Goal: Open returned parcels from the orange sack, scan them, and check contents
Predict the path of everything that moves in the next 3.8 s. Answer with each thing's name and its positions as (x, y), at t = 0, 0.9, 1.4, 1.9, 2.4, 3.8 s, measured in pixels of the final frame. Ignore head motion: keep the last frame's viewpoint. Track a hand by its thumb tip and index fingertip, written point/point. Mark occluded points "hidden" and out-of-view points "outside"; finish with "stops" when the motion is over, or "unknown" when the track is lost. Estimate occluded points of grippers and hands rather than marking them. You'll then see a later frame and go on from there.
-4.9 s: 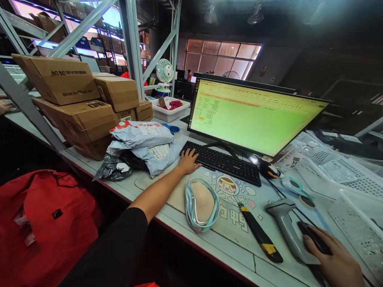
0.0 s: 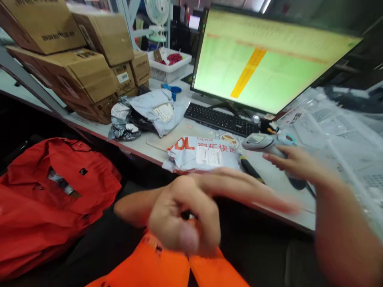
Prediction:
gray barcode scanner: (264, 144) (277, 160) stops
black and yellow utility knife: (251, 170) (251, 170) (258, 173) (253, 146) (257, 166) (254, 169)
white mailer with red print: (203, 157) (205, 159) (206, 160) (201, 131) (199, 149) (205, 180)
right hand: (260, 161)/(269, 162) (245, 136)/(243, 129) (248, 151)/(247, 145) (255, 142)/(250, 129) (251, 170)/(244, 157) (206, 156)/(201, 145)

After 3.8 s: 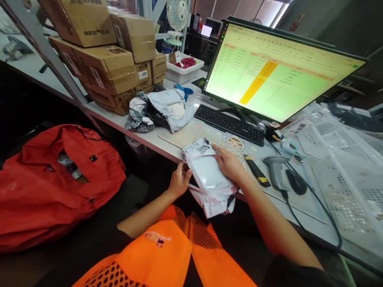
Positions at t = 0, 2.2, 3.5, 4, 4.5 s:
gray barcode scanner: (277, 171) (277, 171) (278, 158) (278, 164) (278, 164)
flat white box: (208, 171) (208, 128) (201, 135) (198, 134) (206, 143)
left hand: (192, 169)/(189, 166) (195, 124)/(189, 121) (192, 132)/(185, 130) (191, 132)/(184, 129) (187, 139)/(185, 133)
right hand: (215, 154)/(211, 143) (348, 212)/(334, 200) (273, 161)/(279, 166) (242, 138)/(245, 130) (217, 146)/(215, 144)

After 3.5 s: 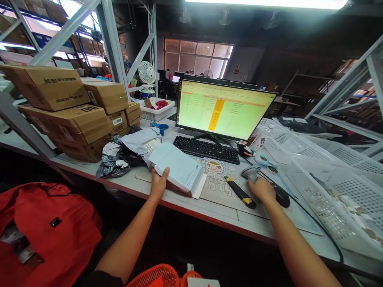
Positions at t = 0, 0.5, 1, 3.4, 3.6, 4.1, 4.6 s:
flat white box: (177, 167) (174, 168) (182, 175) hidden hidden hidden hidden
pale gray mailer with green logo: (142, 142) (142, 142) (142, 142) (148, 146) (155, 142) (195, 208) (188, 205)
left hand: (167, 167)/(161, 165) (166, 167)/(160, 164) (161, 176)/(161, 168) (141, 136)/(139, 133) (157, 122)/(154, 120) (189, 168)/(186, 168) (185, 164)/(187, 168)
right hand: (249, 180)/(256, 183) (217, 162)/(219, 154) (190, 178)/(191, 175) (280, 192)/(276, 186) (256, 184)/(261, 182) unknown

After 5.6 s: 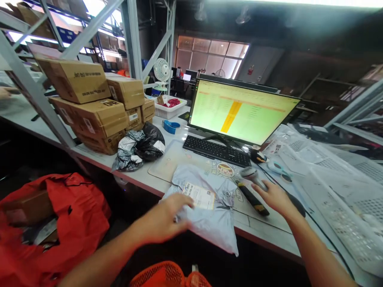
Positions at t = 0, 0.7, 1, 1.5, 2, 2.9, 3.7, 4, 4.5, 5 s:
gray barcode scanner: (253, 176) (268, 192) stops
black and yellow utility knife: (253, 199) (253, 199) (253, 199) (247, 192) (192, 169) (249, 197) stops
pale gray mailer with green logo: (202, 205) (203, 200) (204, 201) (191, 185) (194, 191) (202, 196) (191, 206) (192, 208) (194, 206) (197, 206)
white item in translucent bag: hidden hidden hidden hidden hidden hidden (183, 196) (184, 199) (187, 196) (199, 197)
left hand: (187, 217)/(191, 202) (189, 226)/(211, 209) (192, 225)/(211, 207) (178, 175)/(178, 173) (174, 170)/(175, 176) (203, 187)/(199, 187) (168, 218)/(170, 217) (173, 229)/(176, 223) (181, 219)/(186, 220) (198, 194)/(202, 186)
right hand: (251, 185)/(255, 189) (238, 164)/(238, 157) (229, 162)/(233, 159) (248, 197)/(248, 187) (195, 168)/(188, 164) (205, 177)/(201, 168) (188, 175)/(184, 171) (188, 176)/(186, 176) (192, 173)/(193, 174) (194, 168)/(199, 175)

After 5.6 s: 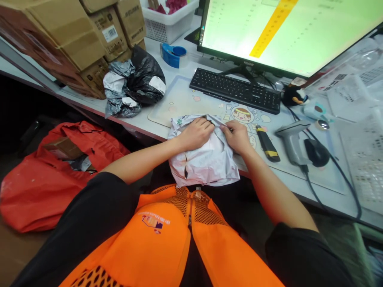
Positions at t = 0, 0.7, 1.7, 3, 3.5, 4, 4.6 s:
pale gray mailer with green logo: (203, 153) (202, 150) (224, 117) hidden hidden hidden hidden
white item in translucent bag: (209, 141) (211, 133) (193, 110) (187, 111) (189, 118) (187, 116) (185, 129)
left hand: (209, 134)/(212, 133) (210, 136)/(210, 125) (196, 93)/(193, 92) (171, 95)/(171, 94) (169, 108)/(164, 102) (195, 144)/(195, 143) (184, 168)/(191, 160)
right hand: (221, 127)/(220, 129) (225, 108)/(225, 119) (229, 119)/(229, 125) unknown

